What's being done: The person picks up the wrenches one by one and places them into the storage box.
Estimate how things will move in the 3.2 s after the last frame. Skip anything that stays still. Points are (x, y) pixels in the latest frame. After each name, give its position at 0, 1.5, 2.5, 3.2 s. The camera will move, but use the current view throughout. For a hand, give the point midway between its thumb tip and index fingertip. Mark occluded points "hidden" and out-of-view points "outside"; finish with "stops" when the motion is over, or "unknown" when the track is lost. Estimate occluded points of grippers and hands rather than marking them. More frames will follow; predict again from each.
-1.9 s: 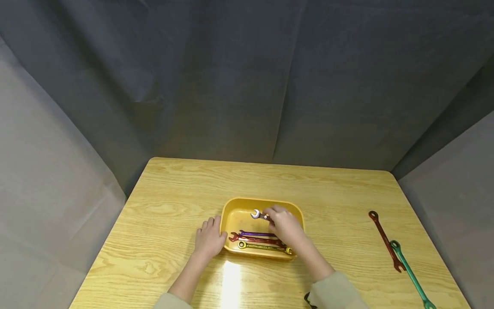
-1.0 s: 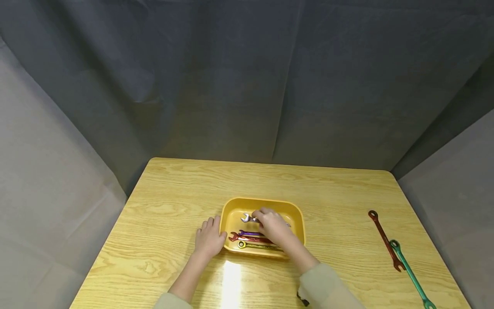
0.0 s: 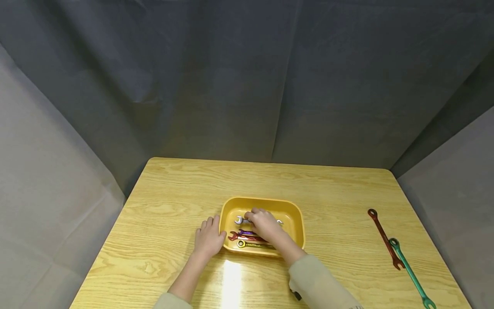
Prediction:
right hand: (256, 219) (254, 223) (255, 221) (284, 201)

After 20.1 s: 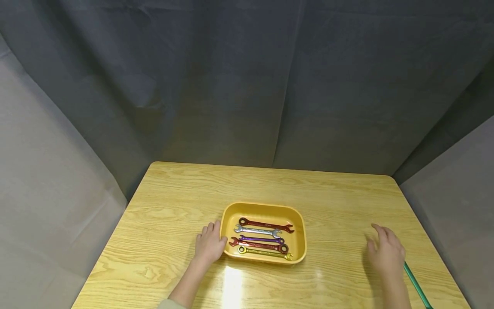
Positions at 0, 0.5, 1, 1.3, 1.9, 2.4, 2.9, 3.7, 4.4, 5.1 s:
green ratchet wrench: (414, 282) (414, 282) (414, 282) (412, 279) (412, 279) (413, 278) (410, 278) (404, 275) (392, 262) (373, 242)
right hand: (375, 229) (392, 241) (401, 251) (406, 259) (407, 263) (409, 266) (406, 266) (399, 265) (389, 252) (369, 235)

